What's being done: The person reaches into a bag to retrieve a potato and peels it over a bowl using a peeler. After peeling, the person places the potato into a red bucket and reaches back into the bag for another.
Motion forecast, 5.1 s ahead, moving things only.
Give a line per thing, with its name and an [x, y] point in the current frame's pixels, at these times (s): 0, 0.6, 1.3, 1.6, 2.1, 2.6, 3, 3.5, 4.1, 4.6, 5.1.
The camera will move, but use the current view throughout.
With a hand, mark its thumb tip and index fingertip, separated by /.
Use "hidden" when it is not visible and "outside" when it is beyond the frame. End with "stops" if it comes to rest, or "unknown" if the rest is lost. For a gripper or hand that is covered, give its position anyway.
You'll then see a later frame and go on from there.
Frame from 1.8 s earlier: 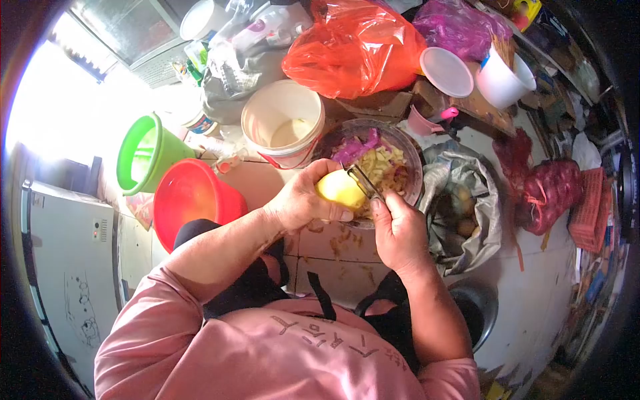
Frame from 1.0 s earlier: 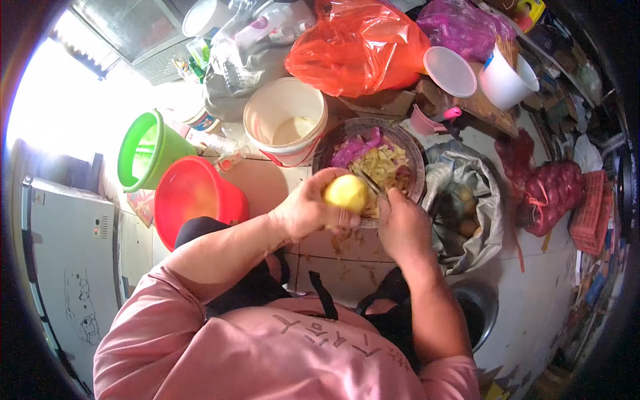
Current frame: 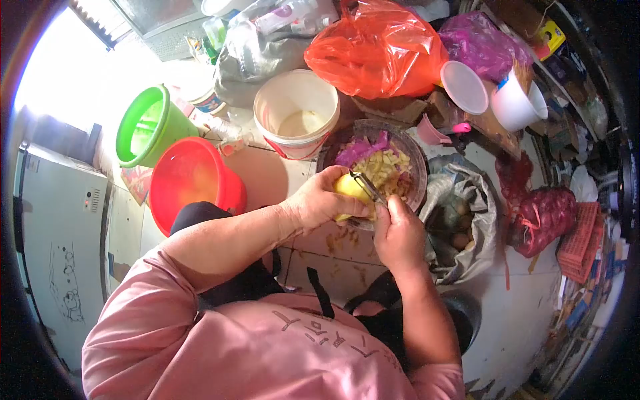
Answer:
large peeled yellow potato: [351, 193] [350, 190] [353, 200] [352, 197] [349, 200] [352, 202] [349, 194] [356, 202] [361, 221] [352, 195] [357, 193]
metal vegetable peeler: [370, 189] [374, 189] [376, 185] [393, 179] [398, 179] [401, 179] [378, 188] [397, 180] [393, 192] [380, 188] [392, 184]
left hand: [367, 210]/[363, 178] [361, 204]/[362, 175] [367, 215]/[370, 188] [357, 208]/[370, 181] [355, 209]/[366, 182] [354, 212]/[369, 179] [353, 193]/[361, 173] [354, 208]/[368, 177] [351, 243]/[378, 201] [358, 207]/[360, 176] [359, 211]/[366, 170]
right hand: [378, 205]/[384, 206] [377, 204]/[382, 208] [381, 203]/[387, 208] [398, 195]/[400, 205] [404, 193]/[405, 204] [404, 195]/[404, 203] [382, 203]/[387, 207] [401, 194]/[398, 199] [398, 204]/[402, 214] [387, 207]/[390, 206] [398, 202]/[398, 205]

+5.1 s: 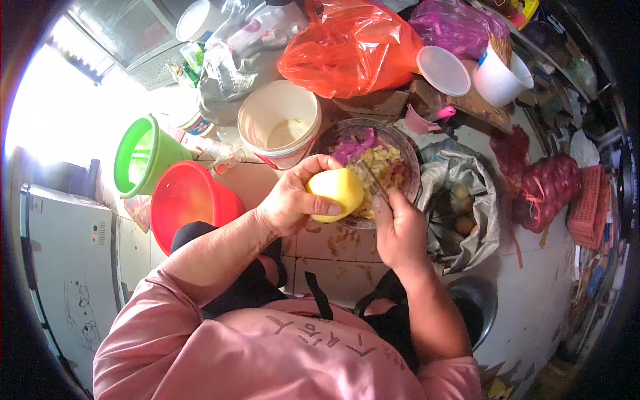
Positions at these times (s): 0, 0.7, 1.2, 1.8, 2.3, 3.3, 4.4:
large peeled yellow potato: [334, 194] [304, 187] [218, 164] hidden hidden hidden hidden
metal vegetable peeler: [371, 180] [384, 177] [373, 180] [379, 214] [449, 210] hidden [464, 206]
left hand: [336, 211]/[341, 169] [275, 158]/[331, 161] [215, 156]/[223, 140] [174, 208]/[167, 199] [286, 391]/[310, 398] [379, 312]/[392, 294] [361, 265]/[370, 233]
right hand: [379, 196]/[381, 200] [381, 190]/[382, 197] [376, 204]/[384, 206] [384, 233]/[390, 231] [457, 227]/[463, 225] [452, 227]/[456, 219] [458, 228]/[456, 224]

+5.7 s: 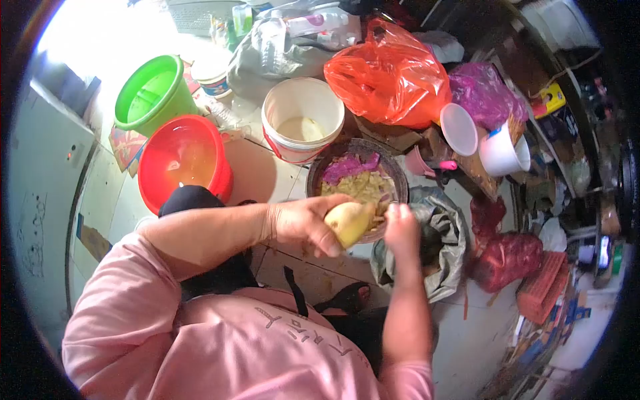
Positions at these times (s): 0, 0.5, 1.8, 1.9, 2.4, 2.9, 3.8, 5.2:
oblong yellow potato: [348, 223] [347, 225] [343, 208] [343, 205] [347, 208] [343, 195] [341, 193] [341, 185]
metal vegetable peeler: [389, 202] [369, 207] [381, 202] [374, 201] [367, 206] [383, 204] [381, 204] [375, 202]
left hand: [337, 253]/[363, 209] [341, 252]/[358, 215] [334, 234]/[352, 190] [333, 232]/[349, 188] [333, 232]/[351, 187] [346, 227]/[359, 184] [344, 227]/[354, 181] [342, 216]/[351, 173]
right hand: [392, 205]/[390, 214] [370, 223]/[375, 226] [382, 218]/[384, 225] [375, 218]/[377, 223] [371, 223]/[375, 227] [378, 215]/[376, 221] [377, 214]/[377, 220] [373, 210]/[372, 219]

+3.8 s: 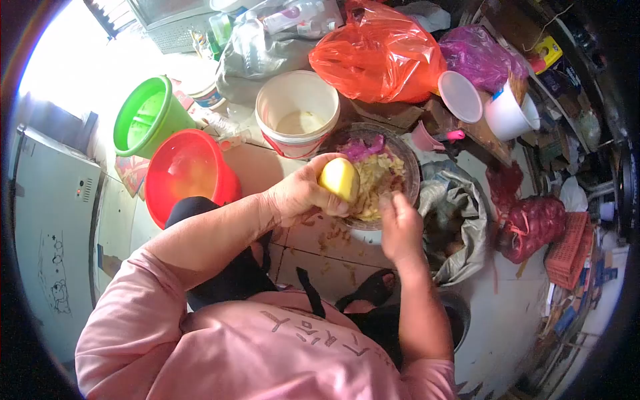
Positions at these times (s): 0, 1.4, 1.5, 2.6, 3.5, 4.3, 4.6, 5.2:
oblong yellow potato: [339, 180] [338, 172] [337, 170] [340, 173] [341, 179] [341, 180] [338, 178] [346, 210]
metal vegetable peeler: [386, 186] [378, 184] [349, 186] [347, 188] [386, 179] [368, 182] [386, 175] [390, 187]
left hand: [347, 216]/[353, 166] [342, 204]/[349, 158] [344, 201]/[349, 162] [345, 206]/[357, 164] [342, 214]/[358, 164] [337, 199]/[355, 163] [344, 201]/[352, 161] [345, 243]/[360, 197]
right hand: [383, 196]/[385, 203] [377, 193]/[378, 203] [358, 206]/[366, 208] [360, 204]/[364, 208] [385, 191]/[385, 200] [370, 200]/[374, 204] [387, 190]/[388, 194] [391, 197]/[395, 205]

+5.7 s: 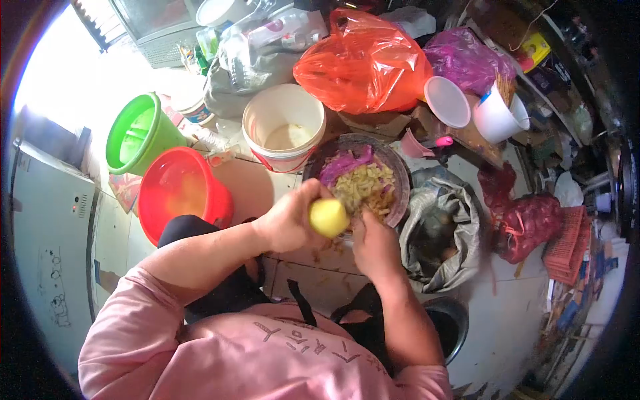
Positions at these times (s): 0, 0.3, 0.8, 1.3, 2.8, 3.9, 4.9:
oblong yellow potato: [328, 217] [331, 209] [332, 208] [330, 215] [331, 205] [330, 220] [326, 198]
metal vegetable peeler: [355, 204] [369, 191] [350, 198] [351, 203] [363, 192] [354, 207] [346, 201]
left hand: [327, 241]/[329, 202] [330, 236]/[337, 195] [334, 239]/[329, 196] [323, 245]/[331, 203] [328, 235]/[343, 193] [322, 246]/[335, 211] [333, 222]/[336, 190]
right hand: [355, 220]/[360, 227] [366, 207]/[362, 214] [351, 216]/[348, 224] [360, 220]/[365, 223] [365, 212]/[367, 214] [361, 219]/[367, 225] [351, 221]/[357, 220]

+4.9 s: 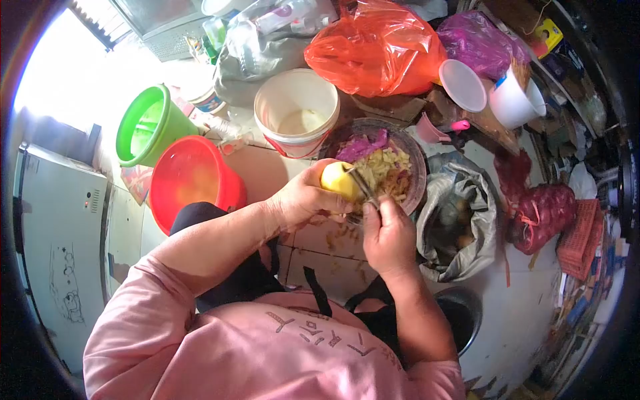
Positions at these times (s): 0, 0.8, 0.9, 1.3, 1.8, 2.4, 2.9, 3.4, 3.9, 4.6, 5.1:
oblong yellow potato: [341, 182] [353, 179] [354, 184] [351, 201] [352, 190] [342, 200] [343, 198] [345, 198] [337, 187] [338, 187] [335, 183]
metal vegetable peeler: [362, 185] [387, 171] [395, 170] [382, 174] [402, 157] [388, 186] [380, 183] [377, 182] [354, 184] [379, 178] [373, 172]
left hand: [348, 207]/[351, 174] [363, 206]/[360, 161] [358, 206]/[355, 165] [356, 227]/[355, 190] [366, 215]/[363, 175] [351, 227]/[357, 189] [345, 223]/[346, 185] [351, 214]/[355, 178] [351, 207]/[347, 179] [343, 215]/[346, 179] [341, 208]/[349, 173]
right hand: [367, 206]/[374, 205] [384, 187]/[369, 192] [389, 185]/[377, 188] [372, 191]/[370, 199] [383, 176]/[387, 170] [391, 193]/[394, 203] [383, 194]/[387, 202] [381, 195]/[385, 202] [361, 203]/[369, 204] [384, 193]/[385, 200] [379, 190]/[381, 196]

